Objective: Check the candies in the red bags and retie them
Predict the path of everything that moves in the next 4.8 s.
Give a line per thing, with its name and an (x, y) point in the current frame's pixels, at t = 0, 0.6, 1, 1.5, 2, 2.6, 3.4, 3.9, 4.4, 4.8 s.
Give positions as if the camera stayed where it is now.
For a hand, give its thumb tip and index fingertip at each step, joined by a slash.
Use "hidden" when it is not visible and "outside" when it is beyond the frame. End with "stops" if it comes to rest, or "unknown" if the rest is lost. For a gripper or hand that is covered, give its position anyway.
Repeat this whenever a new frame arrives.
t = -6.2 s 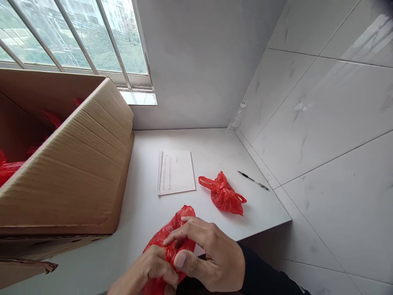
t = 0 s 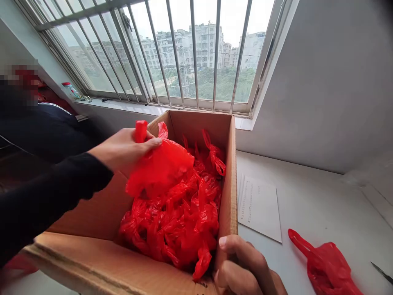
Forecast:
red plastic bag of candies: (160, 168) (178, 155) (191, 130) stops
red plastic bag of candies: (329, 269) (329, 269) (329, 269) (329, 269) (322, 263) (277, 278) (264, 270) (263, 267) (268, 270) (271, 273)
large open cardboard box: (152, 207) (159, 190) (163, 180) (217, 160) stops
left hand: (161, 134)/(149, 145) (182, 140)/(178, 136) unknown

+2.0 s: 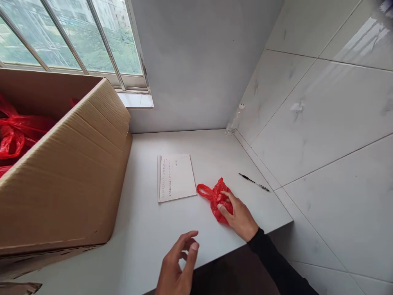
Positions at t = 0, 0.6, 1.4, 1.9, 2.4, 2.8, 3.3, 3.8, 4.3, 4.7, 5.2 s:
red plastic bag of candies: (221, 201) (197, 237) (186, 241) (183, 240) (181, 243) (180, 246) (177, 247) (175, 268) (171, 270) (166, 272) (168, 276)
left hand: (197, 246)/(197, 236) (185, 245)/(186, 243) (159, 245)/(159, 241) (149, 247)/(147, 241) (143, 266)/(139, 256) (158, 273)/(153, 249) (151, 264)/(144, 268) (152, 268)/(138, 251) (147, 282)/(149, 287) outside (119, 292)/outside
right hand: (220, 204)/(220, 193) (207, 222)/(203, 221) (211, 219)/(209, 224) (215, 214)/(213, 217) (222, 212)/(217, 212) (201, 262)/(184, 248) (205, 253)/(188, 233) (204, 253)/(196, 250) (187, 245)/(188, 245) (176, 242)/(182, 249) (189, 258)/(187, 254)

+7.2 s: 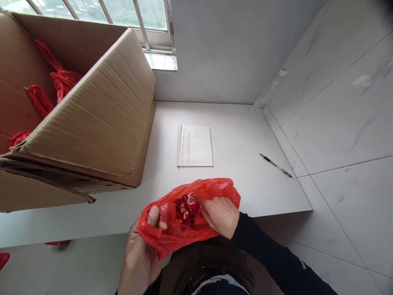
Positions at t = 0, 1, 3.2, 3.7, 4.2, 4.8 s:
red plastic bag of candies: (187, 215) (197, 210) (196, 216) (201, 212) (203, 207) (205, 206)
right hand: (206, 207)/(201, 201) (219, 194)/(218, 193) (210, 227)/(203, 219) (217, 213)/(215, 209) unknown

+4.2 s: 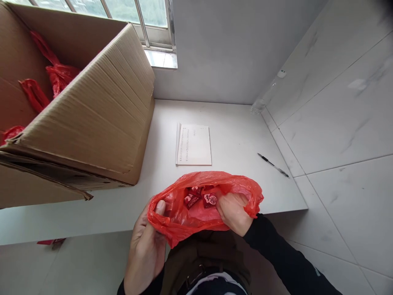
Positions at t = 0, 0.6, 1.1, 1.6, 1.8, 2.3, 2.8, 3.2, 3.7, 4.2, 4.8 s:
red plastic bag of candies: (201, 205) (203, 204) (208, 202) (217, 253) (221, 274) outside (205, 252) (199, 230) (202, 242) (196, 231) (201, 232)
left hand: (166, 204)/(171, 197) (170, 203)/(171, 191) (157, 203)/(163, 196) (139, 226)/(140, 215) (156, 242)/(166, 235) (189, 239)/(191, 252) (172, 220)/(182, 234) (192, 219)/(184, 192) (210, 212)/(208, 236) (207, 224)/(201, 227) (186, 212)/(202, 199)

